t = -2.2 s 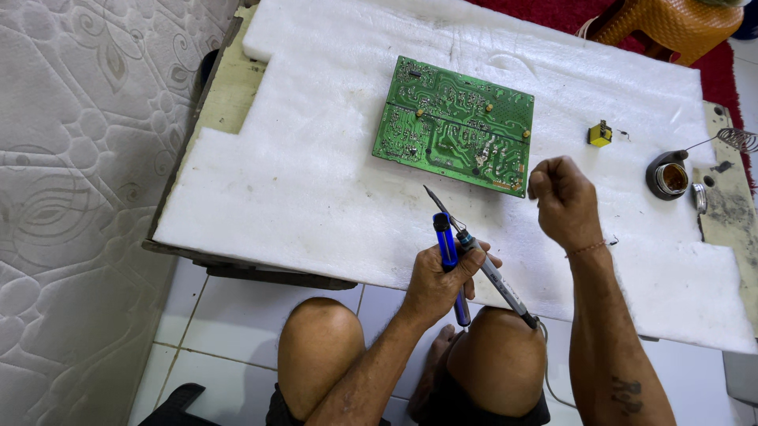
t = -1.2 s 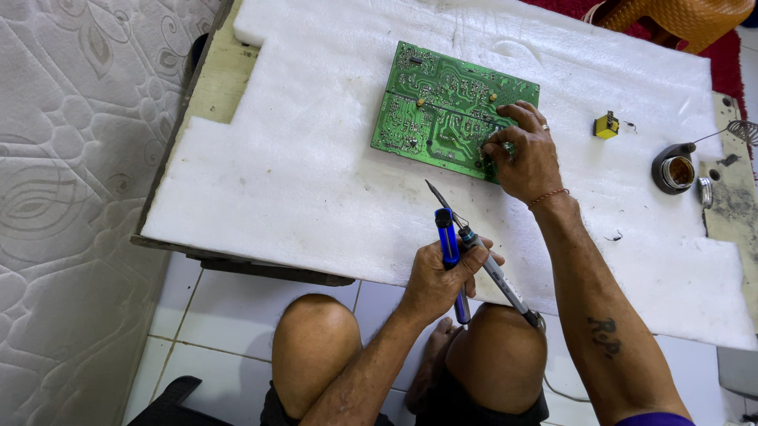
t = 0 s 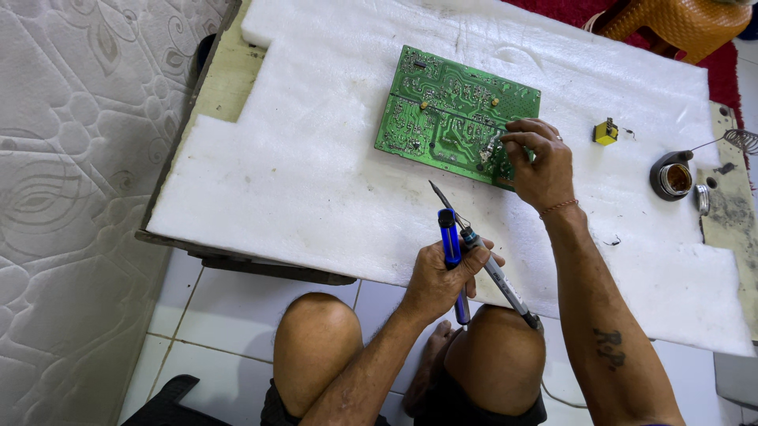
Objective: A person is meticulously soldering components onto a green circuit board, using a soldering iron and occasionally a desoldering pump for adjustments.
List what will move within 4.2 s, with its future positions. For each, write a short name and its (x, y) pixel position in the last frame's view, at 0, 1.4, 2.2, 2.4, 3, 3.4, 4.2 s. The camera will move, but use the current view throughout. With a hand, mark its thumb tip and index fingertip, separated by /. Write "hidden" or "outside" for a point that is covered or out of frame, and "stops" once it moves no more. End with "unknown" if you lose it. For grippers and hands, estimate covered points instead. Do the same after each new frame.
green circuit board: (458, 117) (460, 130) (492, 149) (492, 149) (489, 151) (476, 146) (453, 161)
grey soldering iron: (486, 259) (489, 262) (519, 256) (558, 271) (597, 197) (576, 192) (586, 210)
blue desoldering pump: (452, 259) (453, 262) (481, 256) (516, 271) (382, 180) (376, 172) (350, 183)
left hand: (488, 250)/(491, 246) (486, 249)/(490, 246) (516, 237)/(517, 244) (558, 246)/(555, 265) (407, 166)/(393, 186) (397, 168)/(385, 177) (375, 175)/(368, 180)
right hand: (507, 144)/(503, 143) (523, 175)/(529, 160) (523, 359)/(522, 342) (558, 337)/(579, 290) (560, 207)/(583, 193) (542, 207)/(561, 192) (596, 224)/(604, 210)

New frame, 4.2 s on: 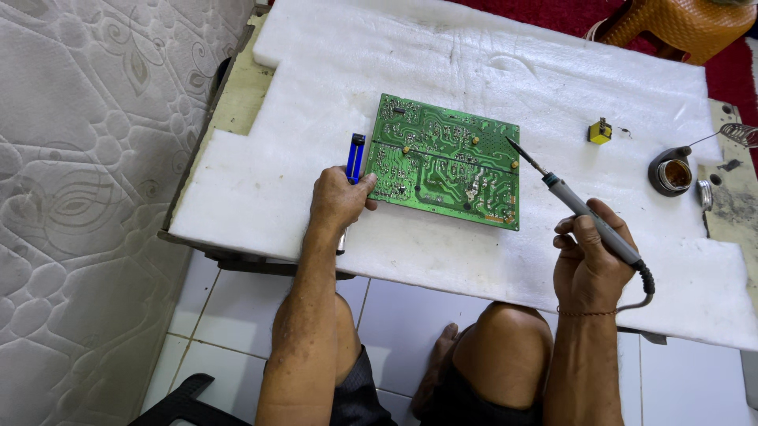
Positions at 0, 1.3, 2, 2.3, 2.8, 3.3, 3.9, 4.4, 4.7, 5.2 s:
grey soldering iron: (573, 202) (566, 229) (561, 225) stops
left hand: (374, 175)/(368, 181) (373, 177)/(371, 195) stops
right hand: (581, 215)/(591, 203) (554, 216)/(559, 217) (551, 214)/(556, 215) (554, 216)/(559, 217) (556, 215)/(560, 216) (551, 216)/(556, 217) (554, 215)/(558, 216) (552, 216)/(557, 217) (551, 217)/(557, 217) (547, 219)/(555, 217)

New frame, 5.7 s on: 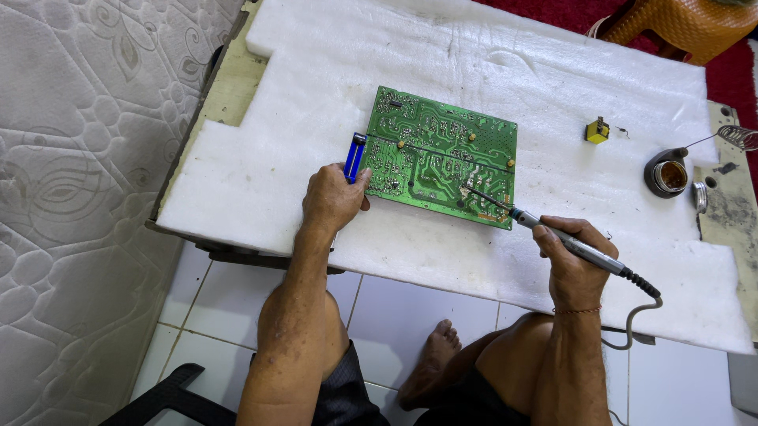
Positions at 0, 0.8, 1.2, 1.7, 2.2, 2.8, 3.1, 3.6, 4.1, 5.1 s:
grey soldering iron: (551, 232) (550, 233) (549, 232) (549, 234) (549, 233) (549, 234) (548, 234) (552, 233) (553, 235) (746, 206)
right hand: (537, 228)/(549, 222) (534, 229)/(547, 223) (535, 227)/(547, 223) (534, 229)/(547, 224) (534, 228)/(546, 225) (534, 229)/(546, 226) (532, 227)/(545, 224) (537, 228)/(547, 223) (539, 228)/(550, 224) (733, 189)/(741, 195)

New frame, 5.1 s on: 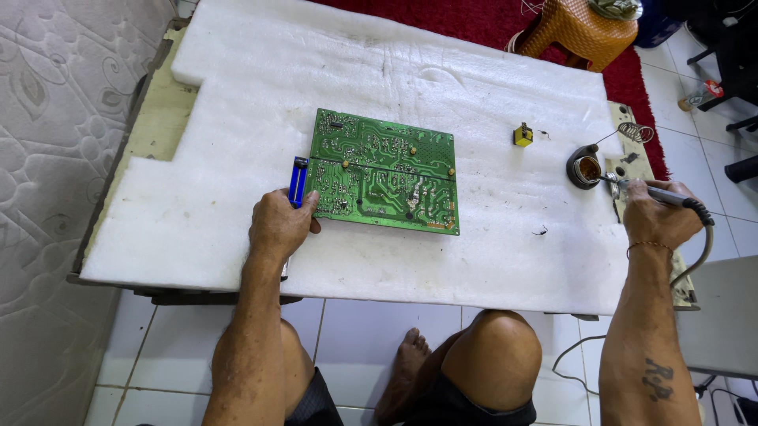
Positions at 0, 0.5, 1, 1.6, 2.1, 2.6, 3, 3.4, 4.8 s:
grey soldering iron: (649, 192) (640, 188) (565, 240) (488, 247) (483, 245) (485, 247) stops
right hand: (638, 178)/(644, 183) (628, 174)/(636, 177) (561, 234)/(565, 230) (480, 241)/(487, 242) (477, 238)/(483, 236) (476, 239)/(485, 237) (474, 241)/(482, 238) stops

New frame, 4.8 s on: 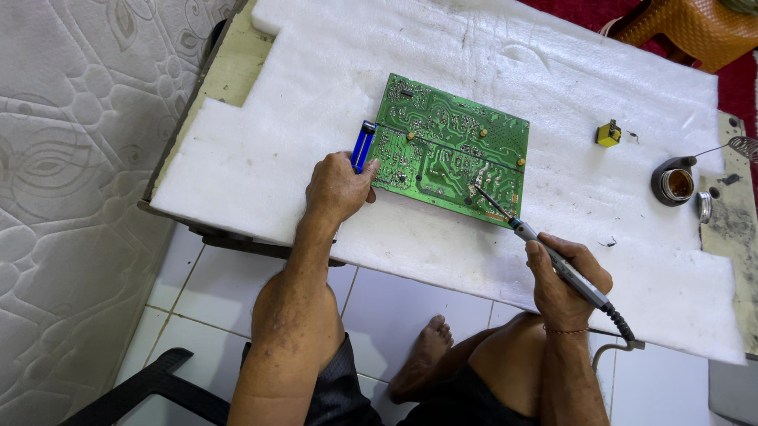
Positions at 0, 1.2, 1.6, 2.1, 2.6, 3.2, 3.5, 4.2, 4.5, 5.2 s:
grey soldering iron: (545, 251) (531, 260) (512, 264) (503, 265) (501, 261) (509, 263) (511, 260) stops
blue desoldering pump: (355, 170) (355, 170) (355, 170) (354, 169) (356, 170) (355, 172) (355, 170) (355, 170) (356, 171) (339, 159)
left hand: (375, 161)/(368, 176) (375, 160)/(371, 182) (375, 159)/(369, 178) (376, 160)/(370, 179) (376, 160)/(372, 180) (375, 161)/(371, 182) (376, 160)/(371, 181) (376, 160)/(371, 181) (377, 161)/(371, 182) (370, 137)/(346, 156)
right hand: (529, 241)/(541, 241) (515, 246)/(528, 250) (498, 254)/(504, 258) (492, 260)/(496, 261) (491, 254)/(495, 256) (497, 256)/(504, 260) (497, 253)/(506, 258) (500, 254)/(508, 257) (498, 255)/(505, 259) (505, 252)/(514, 257)

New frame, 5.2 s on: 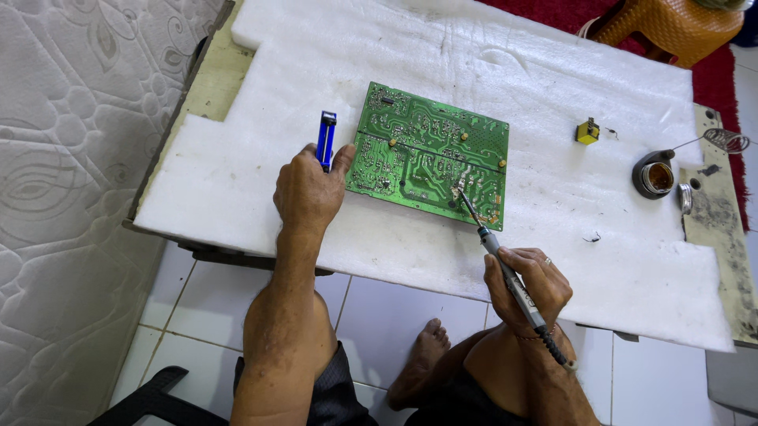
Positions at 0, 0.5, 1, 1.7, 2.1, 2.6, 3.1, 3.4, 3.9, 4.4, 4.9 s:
grey soldering iron: (499, 262) (503, 260) (502, 257) (496, 249) (493, 251) (536, 220) (544, 213) (545, 222) (546, 221) (544, 223) (538, 238)
blue desoldering pump: (321, 168) (330, 171) (328, 179) (416, 136) (431, 127) (421, 134) (415, 140) (413, 138) (419, 143) stops
left hand: (350, 145)/(328, 165) (352, 170)/(345, 175) (358, 166)/(343, 184) (428, 115)/(426, 119) (452, 115)/(437, 109) (442, 123)/(423, 121) (436, 130)/(422, 121) (434, 127)/(419, 118) (440, 127)/(426, 119) stops
right hand: (487, 253)/(497, 257) (490, 251)/(500, 254) (489, 249)/(498, 251) (483, 242)/(492, 244) (481, 243)/(491, 247) (528, 217)/(532, 217) (543, 207)/(543, 209) (544, 216)/(544, 216) (543, 215)/(544, 216) (540, 217)/(542, 216) (530, 232)/(535, 228)

